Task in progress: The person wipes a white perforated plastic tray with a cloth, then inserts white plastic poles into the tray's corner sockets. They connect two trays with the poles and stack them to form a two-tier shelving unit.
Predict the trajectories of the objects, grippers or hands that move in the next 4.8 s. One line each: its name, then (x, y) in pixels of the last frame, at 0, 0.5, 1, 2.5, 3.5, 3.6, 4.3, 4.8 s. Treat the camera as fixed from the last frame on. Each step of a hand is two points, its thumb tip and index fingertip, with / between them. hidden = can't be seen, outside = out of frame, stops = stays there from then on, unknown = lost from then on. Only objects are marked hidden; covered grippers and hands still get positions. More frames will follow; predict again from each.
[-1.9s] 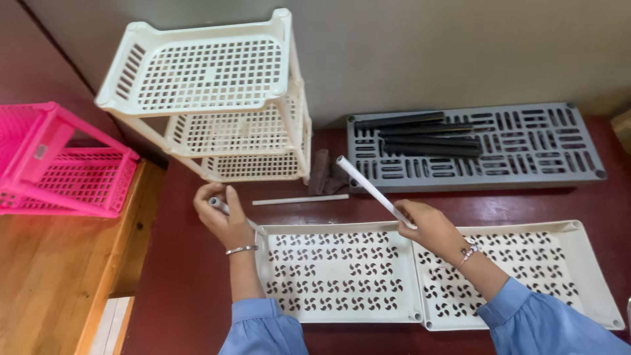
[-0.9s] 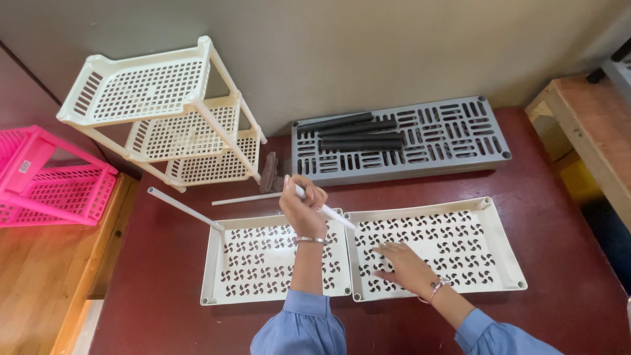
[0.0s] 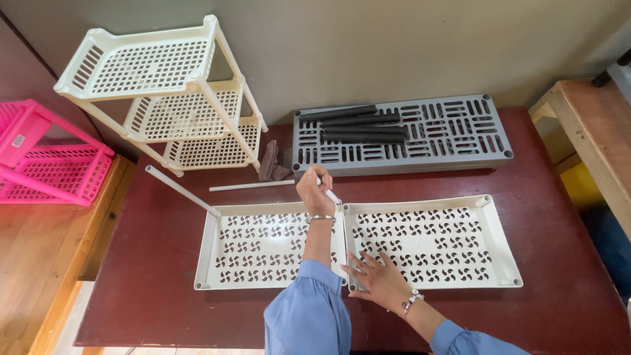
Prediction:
white plastic pole: (327, 192) (334, 189) (328, 184) (351, 174) (360, 183) (348, 170) (332, 175) (326, 177)
left hand: (311, 171)/(326, 181) (324, 168)/(337, 181) (311, 152)/(326, 172) (349, 146)/(352, 167) (359, 150)/(348, 132) (360, 147)/(331, 118) (344, 207)/(343, 199) (347, 205)/(341, 200)
right hand: (351, 296)/(343, 264) (350, 296)/(344, 267) (351, 294)/(346, 267) (353, 283)/(348, 270) (362, 188)/(372, 158) (357, 163)/(352, 139) (329, 166)/(335, 162) (311, 179)/(327, 170)

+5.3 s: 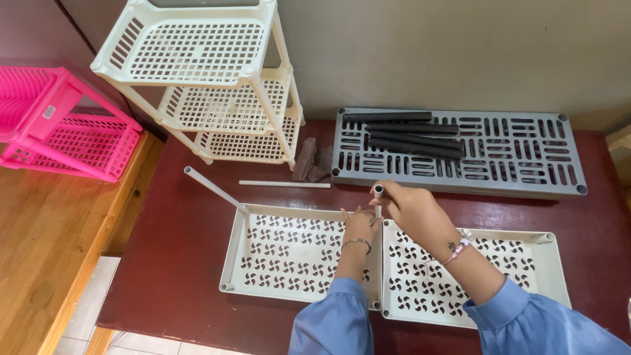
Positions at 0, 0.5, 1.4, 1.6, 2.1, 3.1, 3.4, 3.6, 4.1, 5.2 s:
white plastic pole: (379, 203) (375, 204) (383, 209) (396, 210) (415, 206) (390, 207) stops
left hand: (383, 220)/(378, 215) (383, 218)/(376, 214) (382, 217)/(377, 210) (382, 218)/(380, 211) (363, 194)/(355, 182) (415, 195)/(413, 189) (409, 198)/(412, 192) (409, 210)/(412, 198) (398, 208)/(403, 199) (402, 208)/(405, 202)
right hand: (382, 200)/(377, 191) (363, 205)/(381, 193) (378, 200)/(395, 194) (397, 211)/(410, 203) (468, 218)/(469, 210) (391, 218)/(389, 210) (392, 219)/(390, 207) (397, 219)/(391, 207) (383, 217)/(387, 219) (385, 218)/(388, 213)

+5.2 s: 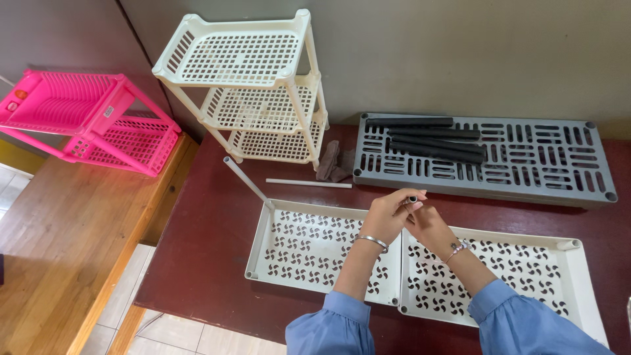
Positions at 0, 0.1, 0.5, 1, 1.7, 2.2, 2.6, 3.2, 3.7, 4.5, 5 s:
white plastic pole: (409, 205) (409, 205) (407, 208) (402, 206) (412, 197) stops
left hand: (418, 203)/(422, 198) (420, 204)/(421, 197) (419, 208)/(416, 202) (412, 203)/(413, 197) (396, 260)/(379, 224) (395, 267)/(386, 228) (404, 234)/(386, 201) (401, 250)/(379, 205) stops
right hand: (403, 217)/(405, 212) (402, 218)/(405, 211) (399, 218)/(396, 208) (398, 217)/(401, 215) (403, 202)/(405, 200) (403, 201)/(407, 198) (398, 201)/(403, 196) (403, 203)/(398, 193) (404, 200)/(404, 193) (401, 190)/(405, 187) (406, 193)/(402, 182)

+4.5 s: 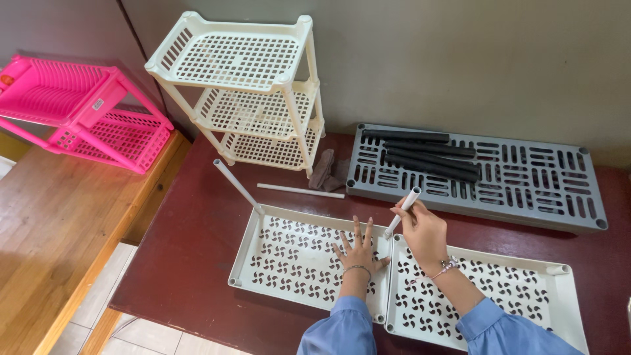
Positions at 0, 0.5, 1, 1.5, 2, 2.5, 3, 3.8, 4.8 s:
white plastic pole: (402, 212) (404, 213) (402, 210) (402, 215) (405, 219) (399, 217) (473, 240) stops
white plastic pole: (301, 190) (301, 190) (301, 190) (301, 190) (301, 190) (301, 190) (301, 190) (301, 190) (337, 200)
left hand: (392, 263)/(371, 219) (392, 265)/(373, 219) (396, 269)/(373, 218) (397, 268)/(372, 219) (394, 267)/(370, 218) (395, 264)/(381, 219) (347, 227)/(342, 208) (332, 210)/(335, 198) (359, 212)/(364, 202)
right hand: (396, 207)/(400, 205) (401, 211)/(397, 199) (400, 207)/(402, 199) (408, 208)/(408, 197) (408, 208)/(407, 185) (407, 201)/(410, 189) (377, 223)/(411, 204) (375, 270)/(389, 261) (386, 278)/(396, 288)

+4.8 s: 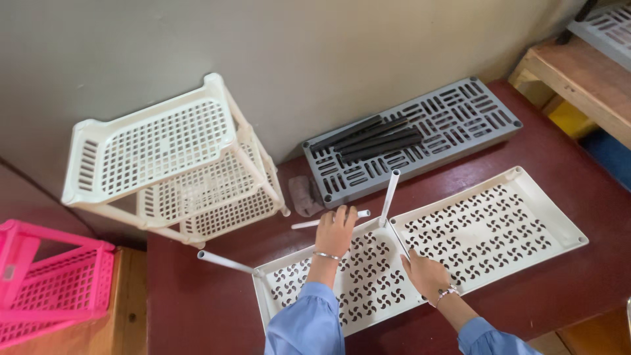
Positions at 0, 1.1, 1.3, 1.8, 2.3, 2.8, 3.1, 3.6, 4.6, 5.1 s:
white plastic pole: (331, 220) (312, 306) (308, 314) (312, 322) (304, 312) (300, 304) (298, 300) (302, 290) (306, 275) (308, 276)
white perforated plastic tray: (340, 281) (383, 258) (385, 258) (383, 257) (379, 241) (375, 230) (376, 229) stops
left hand: (353, 218)/(352, 208) (299, 296)/(295, 284) (302, 310)/(296, 298) (300, 314)/(299, 303) (296, 308)/(292, 299) (293, 302)/(292, 294) (288, 303)/(290, 298) (298, 288)/(300, 286) (306, 263)/(316, 283) (302, 262)/(306, 265)
right hand: (403, 260)/(414, 263) (444, 229)/(452, 231) (443, 228)/(451, 228) (444, 227)/(450, 227) (438, 214)/(446, 226) (431, 205)/(443, 218) stops

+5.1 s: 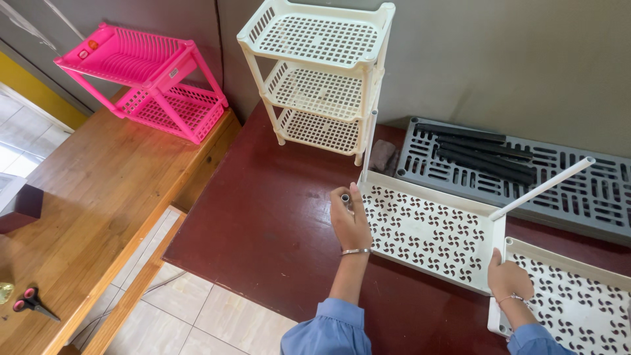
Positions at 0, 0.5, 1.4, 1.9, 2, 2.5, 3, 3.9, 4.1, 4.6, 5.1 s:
white perforated plastic tray: (429, 229) (429, 229) (428, 232) (422, 232) (422, 232) (422, 232) (434, 232) (445, 238) stops
white perforated plastic tray: (586, 312) (586, 312) (586, 312) (586, 312) (586, 312) (586, 312) (624, 334) (599, 320) stops
left hand: (355, 187)/(355, 195) (354, 191)/(349, 212) (339, 188)/(350, 206) (339, 190)/(349, 206) (339, 190)/(349, 205) (336, 189)/(347, 198) (449, 266)/(458, 243) outside outside outside outside
right hand: (497, 250)/(500, 273) (499, 250)/(500, 273) (499, 254)/(515, 249) (502, 236)/(515, 235) (493, 221)/(510, 219) (445, 257)/(451, 250) (513, 297)/(532, 284) outside outside outside outside

